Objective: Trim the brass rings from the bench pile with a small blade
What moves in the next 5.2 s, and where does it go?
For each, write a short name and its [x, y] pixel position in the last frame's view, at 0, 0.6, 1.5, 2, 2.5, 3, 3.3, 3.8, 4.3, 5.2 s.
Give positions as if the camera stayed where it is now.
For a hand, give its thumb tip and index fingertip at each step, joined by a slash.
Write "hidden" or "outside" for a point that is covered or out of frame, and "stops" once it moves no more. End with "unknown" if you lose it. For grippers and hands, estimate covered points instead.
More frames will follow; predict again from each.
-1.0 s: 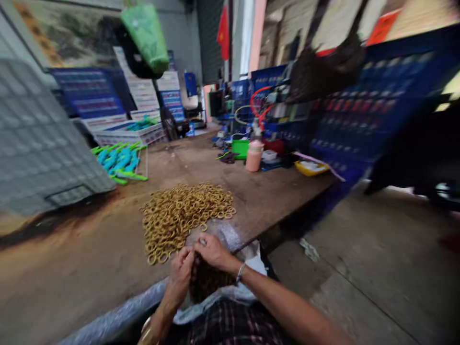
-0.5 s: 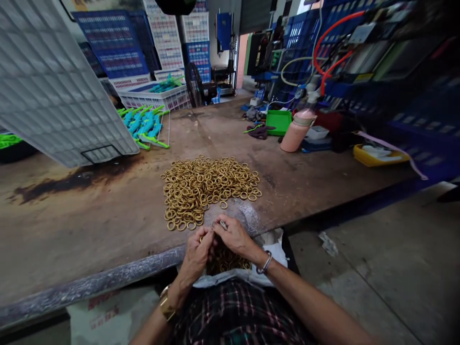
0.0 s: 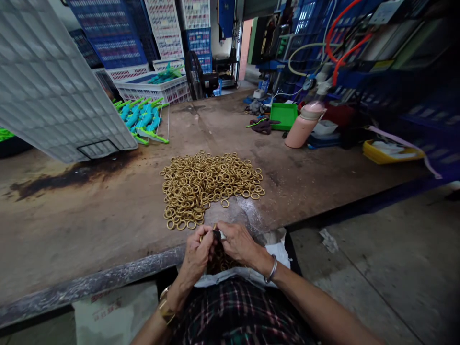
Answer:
small trimming blade: [221, 236] [220, 226] [228, 205] [233, 224] [225, 232] [225, 229] [220, 239] [217, 240] [207, 218] [224, 203]
brass ring: [225, 203] [225, 203] [225, 209] [221, 225] [212, 236] [213, 236] [213, 237] [211, 238] [202, 244] [197, 252]
left hand: [214, 230]/[215, 238] [220, 239]/[219, 251] [215, 254]/[212, 254] [213, 248]/[215, 253] [213, 235]/[213, 244] [212, 238]/[213, 244] [211, 237]/[212, 244] [211, 239]/[211, 248] [204, 243]/[206, 249] [201, 231]/[201, 242]
right hand: [225, 238]/[218, 236] [227, 228]/[223, 226] [233, 207]/[230, 204] [225, 223]/[220, 222] [216, 232]/[213, 235] [218, 227]/[218, 237] [225, 243]/[217, 243] [222, 243]/[216, 242] [209, 220]/[204, 212] [217, 209]/[215, 209]

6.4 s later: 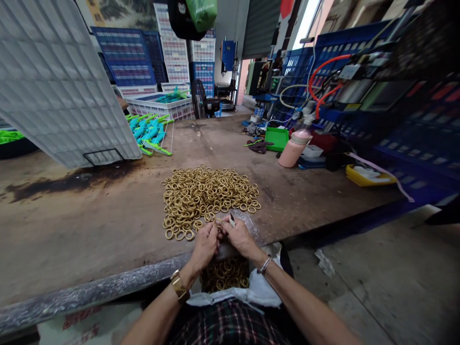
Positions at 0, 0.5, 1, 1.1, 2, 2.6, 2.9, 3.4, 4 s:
brass ring: [219, 227] [220, 223] [225, 220] [226, 218] [226, 222] [224, 222] [224, 220] [225, 222] [221, 222]
left hand: [220, 225]/[223, 233] [219, 223]/[222, 232] [219, 223]/[225, 222] [222, 222]/[227, 226] [221, 224]/[224, 227] [219, 225]/[225, 225] [221, 222]/[224, 228] [222, 225]/[224, 233] [218, 229]/[221, 231]

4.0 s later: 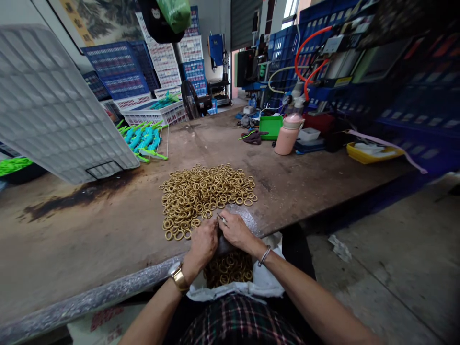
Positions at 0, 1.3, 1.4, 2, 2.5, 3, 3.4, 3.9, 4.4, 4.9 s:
small trimming blade: [222, 219] [226, 219] [227, 219] [229, 217] [225, 225] [225, 222] [221, 233] [220, 231] [229, 218] [224, 225]
brass ring: [217, 218] [215, 223] [214, 224] [217, 227] [215, 226] [214, 229] [214, 228] [214, 229] hidden hidden
left hand: [214, 225]/[218, 227] [217, 227]/[220, 227] [216, 227]/[219, 225] [214, 231]/[218, 229] [215, 231]/[217, 233] [213, 230]/[215, 237] [214, 228]/[215, 235] [214, 229]/[214, 237] [211, 228]/[212, 235] [209, 230]/[210, 235]
right hand: [221, 220]/[219, 223] [217, 220]/[216, 225] [217, 221]/[217, 224] [219, 221]/[221, 226] [216, 224]/[216, 225] [218, 223]/[214, 226] [224, 236]/[219, 233] [225, 236]/[219, 232] [220, 220]/[222, 229] [216, 227]/[214, 231]

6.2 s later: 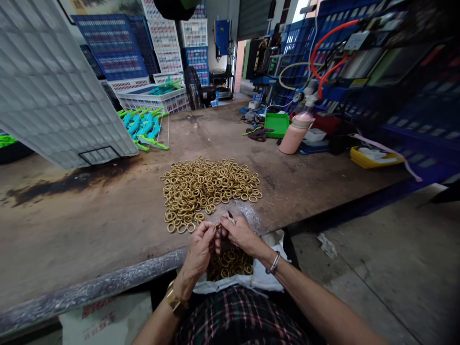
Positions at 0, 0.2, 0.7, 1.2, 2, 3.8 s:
small trimming blade: [229, 220] [229, 220] [229, 225] [223, 229] [216, 211] [227, 219]
brass ring: [218, 226] [218, 226] [218, 226] [219, 227] [213, 238] hidden

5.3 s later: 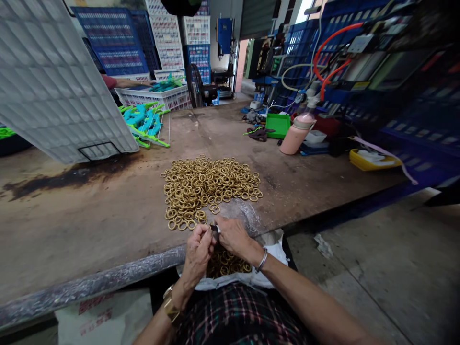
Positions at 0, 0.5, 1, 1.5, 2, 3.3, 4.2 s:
small trimming blade: [216, 228] [215, 207] [217, 205] [224, 210] [216, 213] [221, 229] [219, 214]
brass ring: [212, 227] [205, 248] [202, 244] hidden hidden hidden hidden
brass ring: hidden hidden hidden [212, 212] [212, 212] [214, 227] [217, 233]
left hand: [214, 228]/[212, 235] [206, 230]/[207, 237] [204, 230]/[203, 231] [207, 220]/[206, 219] [207, 223]/[205, 223] [215, 226]/[213, 232] [215, 233]/[215, 244]
right hand: [220, 229]/[216, 226] [213, 207]/[215, 204] [215, 207]/[217, 201] [219, 210]/[216, 209] [217, 215]/[214, 211] [221, 230]/[216, 230] [223, 219]/[220, 213]

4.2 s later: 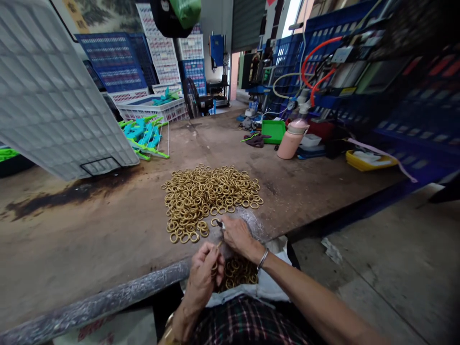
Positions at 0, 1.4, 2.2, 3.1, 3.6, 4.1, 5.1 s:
small trimming blade: [221, 224] [223, 232] [220, 244] [207, 223] [217, 219] [219, 222] [216, 224]
brass ring: [215, 222] [213, 237] [212, 243] [198, 267] [193, 253] hidden hidden
brass ring: hidden hidden hidden hidden [202, 234] [207, 226] [204, 225]
left hand: [217, 246]/[217, 257] [213, 239]/[216, 245] [212, 242]/[213, 250] [201, 247]/[201, 253] [197, 237]/[197, 243] [204, 222]/[205, 227] [203, 223]/[203, 226]
right hand: [225, 230]/[221, 224] [214, 234]/[216, 239] [223, 247]/[217, 246] [203, 224]/[205, 223] [212, 218]/[211, 221] [211, 221]/[207, 224] [208, 227]/[205, 230]

